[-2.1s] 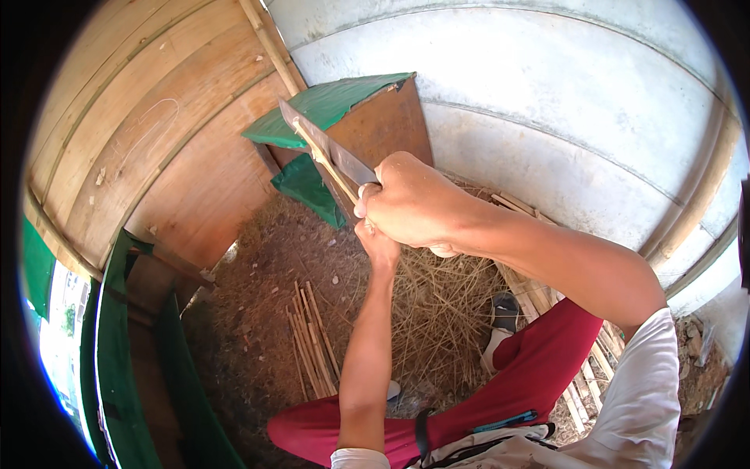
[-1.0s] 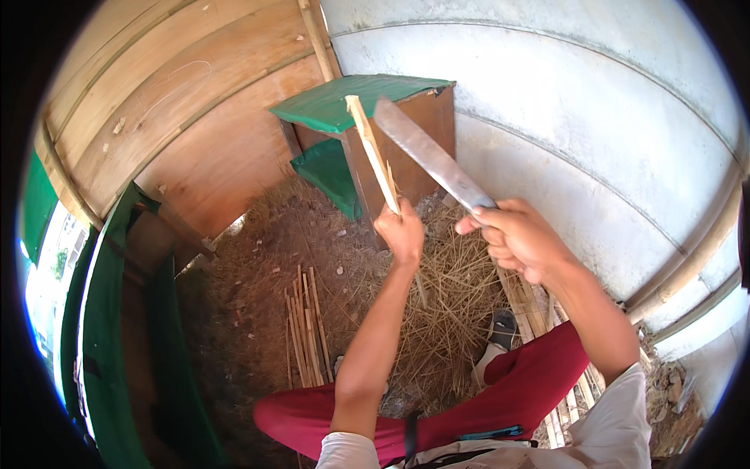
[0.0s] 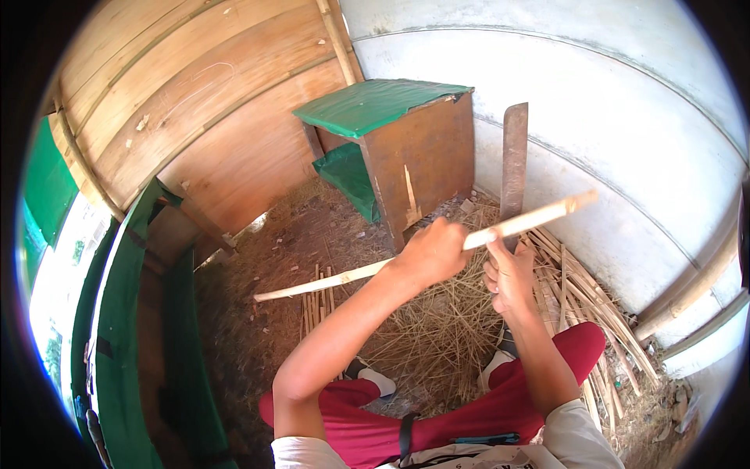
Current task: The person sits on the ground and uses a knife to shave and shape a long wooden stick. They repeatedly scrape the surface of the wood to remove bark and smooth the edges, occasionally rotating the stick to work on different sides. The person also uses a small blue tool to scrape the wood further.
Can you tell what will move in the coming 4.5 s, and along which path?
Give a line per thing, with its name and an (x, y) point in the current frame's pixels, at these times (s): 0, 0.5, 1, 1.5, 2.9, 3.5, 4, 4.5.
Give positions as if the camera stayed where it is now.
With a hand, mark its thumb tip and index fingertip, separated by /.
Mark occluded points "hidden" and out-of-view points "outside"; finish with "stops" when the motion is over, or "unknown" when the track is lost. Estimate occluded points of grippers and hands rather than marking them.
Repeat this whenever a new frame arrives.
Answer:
long pale bamboo stick: (404, 260) (394, 281) (357, 293) (341, 257) (381, 235) (376, 237) (367, 243) (383, 239)
machete with long steel blade: (513, 182) (505, 226) (459, 249) (458, 323) (459, 327) (458, 326) (456, 314) (438, 320)
left hand: (463, 249)/(456, 247) (426, 334)/(407, 316) (266, 280)/(286, 302) (346, 238)/(363, 259) (388, 224)/(398, 245) (381, 224)/(394, 245) (371, 231)/(383, 249) (391, 229)/(400, 248)
right hand: (489, 232)/(488, 241) (482, 240)/(471, 256) (455, 266)/(444, 282) (466, 342)/(473, 347) (467, 344)/(475, 355) (467, 341)/(470, 356) (462, 334)/(471, 341) (445, 335)/(452, 338)

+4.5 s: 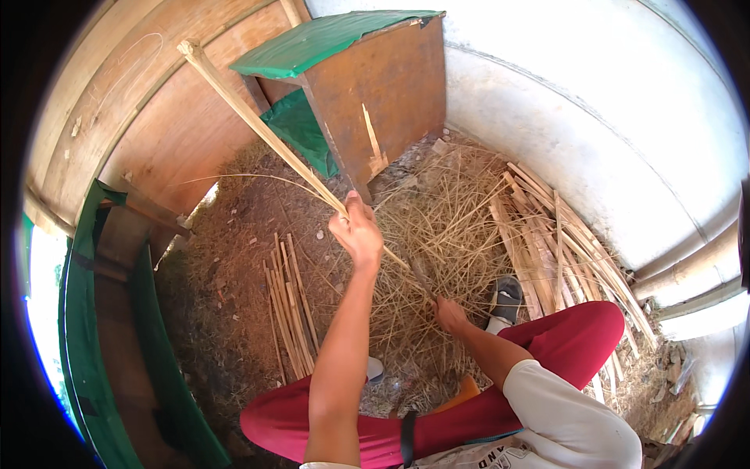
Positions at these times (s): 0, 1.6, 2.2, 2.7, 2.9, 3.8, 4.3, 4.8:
long pale bamboo stick: (341, 209) (339, 212) (332, 217) (345, 204) (342, 207) (335, 215) (331, 221) (342, 210)
machete with long steel blade: (421, 285) (427, 286) (425, 273) (427, 287) (425, 286) (434, 252) (428, 293) (437, 299)
left hand: (350, 193)/(365, 218) (351, 194)/(366, 218) (342, 198)/(356, 224) (355, 188)/(368, 212) (350, 187)/(357, 215) (344, 196)/(353, 222) stops
right hand: (431, 302)/(438, 304) (443, 309)/(450, 310) (445, 299)/(449, 302) (442, 311)/(444, 317) (440, 310)/(444, 317) (441, 300)/(441, 301) (440, 317)/(445, 328) (446, 321)/(451, 330)

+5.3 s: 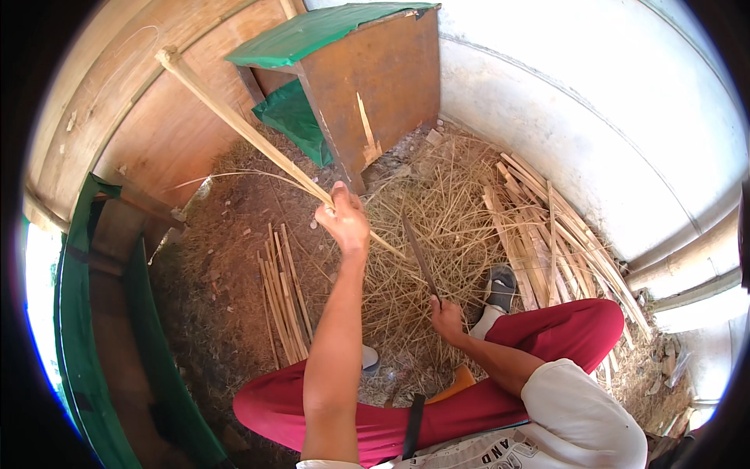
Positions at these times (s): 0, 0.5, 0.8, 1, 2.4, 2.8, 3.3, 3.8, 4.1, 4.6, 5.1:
long pale bamboo stick: (328, 200) (327, 203) (314, 206) (301, 216) (390, 168) (433, 160) (355, 147) (351, 159) (337, 172) (329, 170) (327, 158)
machete with long steel blade: (421, 260) (419, 274) (425, 288) (420, 270) (434, 81) (376, 79) (446, 33) (413, 209) (386, 165) (397, 218) (380, 197)
left hand: (337, 182)/(348, 207) (335, 183)/(348, 209) (323, 187)/(333, 213) (311, 195)/(319, 222) (417, 230)/(371, 174) (445, 44)/outside outside (292, 4)/(280, 6) (281, 10)/(267, 10) (251, 20)/(240, 28) outside/(269, 8)
right hand: (432, 298)/(436, 312) (432, 304)/(438, 319) (437, 314)/(444, 328) (432, 305)/(436, 320) (432, 193)/(446, 194) (392, 179)/(410, 189) (496, 124)/(472, 148) (437, 238)/(434, 258) (423, 216)/(417, 235) (426, 259)/(422, 275) (410, 251)/(410, 266)

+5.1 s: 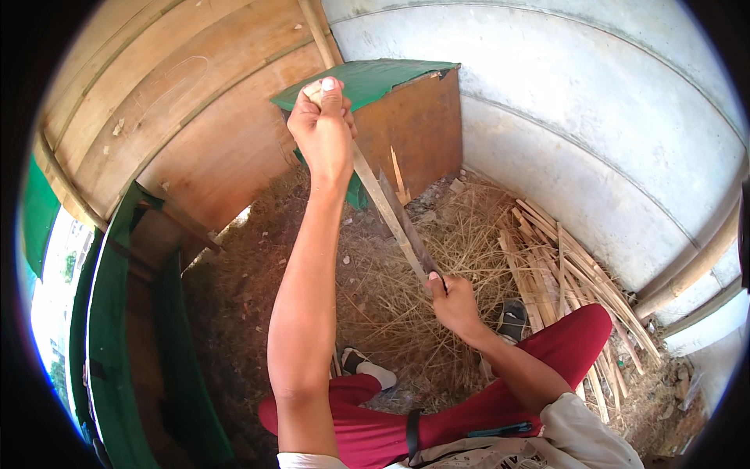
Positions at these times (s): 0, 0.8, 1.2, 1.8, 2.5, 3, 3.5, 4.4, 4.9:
long pale bamboo stick: (379, 197) (379, 217) (372, 214) (283, 262) (344, 302) (353, 310) (354, 305) (370, 310) (398, 301)
machete with long steel blade: (410, 232) (445, 304) (445, 308) (449, 302) (614, 276) (562, 413) hidden hidden hidden
small blue utility knife: (502, 429) (502, 429) (502, 429) (502, 429) (502, 429) (502, 429) (502, 429) (522, 336) (465, 273)
left hand: (334, 79)/(341, 88) (304, 94)/(313, 106) (290, 104)/(296, 118) (47, 254)/(66, 274) (180, 369)/(193, 375) (190, 369)/(201, 375) (187, 380)/(198, 386) (205, 390)/(210, 396) (244, 391)/(243, 391)
right hand: (432, 274)/(432, 288) (451, 319)/(457, 334) (455, 333)/(460, 345) (461, 322)/(469, 332) (633, 313)/(625, 336) (573, 413)/(560, 429) (583, 394)/(591, 391) (511, 336)/(516, 337) (449, 246)/(446, 252)

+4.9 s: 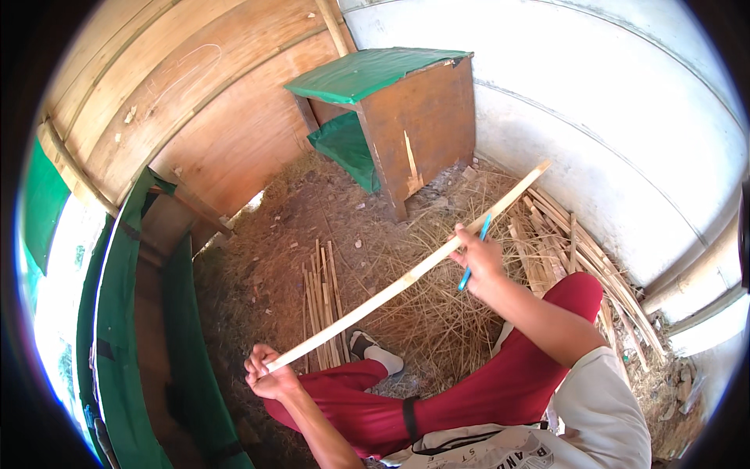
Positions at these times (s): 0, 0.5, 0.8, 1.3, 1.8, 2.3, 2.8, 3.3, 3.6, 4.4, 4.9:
long pale bamboo stick: (408, 279) (457, 212) (444, 224) (439, 247) (445, 243) (433, 247) (416, 270) (406, 274) (405, 275) (412, 256) (382, 253)
small blue utility knife: (475, 253) (525, 209) (518, 220) (509, 233) (502, 231) (489, 235) (470, 266) (464, 263) (465, 262) (466, 249) (473, 245)
left hand: (252, 369)/(250, 368) (350, 279)/(334, 256) (364, 260)/(358, 248) (358, 284)/(362, 280) (305, 282)/(307, 282) (365, 287)/(352, 267) (415, 286)/(411, 272) (396, 283)/(401, 286) (392, 286)/(398, 292) (321, 268)/(304, 245) (340, 296)/(331, 292)
right hand: (459, 226)/(457, 232) (516, 183)/(515, 186) (508, 194)/(506, 197) (499, 209)/(497, 213) (492, 207)/(490, 212) (476, 212)/(475, 217) (460, 241)/(459, 244) (452, 243)/(450, 247) (452, 241)/(448, 247) (453, 227)/(450, 232) (456, 218)/(455, 216)

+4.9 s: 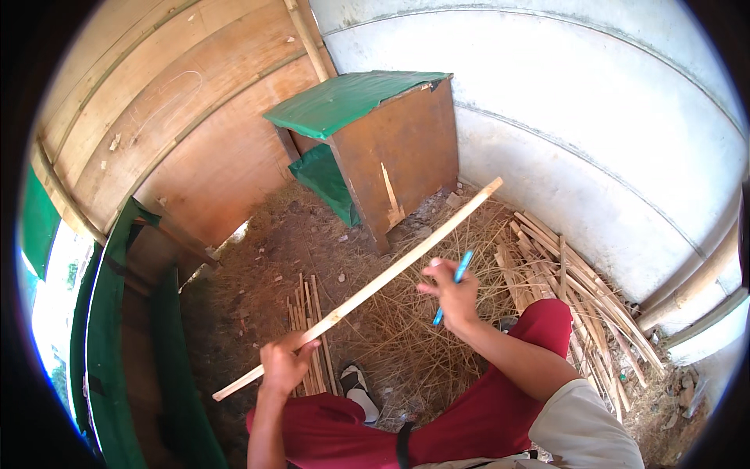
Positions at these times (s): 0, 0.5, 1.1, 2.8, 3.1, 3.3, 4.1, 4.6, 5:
long pale bamboo stick: (357, 299) (361, 330) (388, 365) (389, 350) (391, 363) (385, 371) (392, 419) (373, 394) (384, 348)
small blue utility knife: (452, 287) (478, 253) (497, 256) (417, 343) (423, 328) (419, 331) (449, 278) (454, 278) (418, 347)
left hand: (316, 344)/(307, 340) (302, 405)/(294, 402) (335, 443)/(336, 438) (378, 379)/(391, 393) (379, 390)/(390, 407) (372, 404)/(383, 422) outside/(369, 463) (365, 436)/(373, 441) (374, 392)/(388, 397)
right hand: (433, 261)/(434, 256) (464, 227)/(459, 225) (476, 238)/(473, 243) (408, 350)/(412, 339) (411, 336)/(417, 326) (407, 334)/(414, 323) (447, 278)/(457, 282) (446, 279)/(457, 288) (408, 351)/(410, 342)

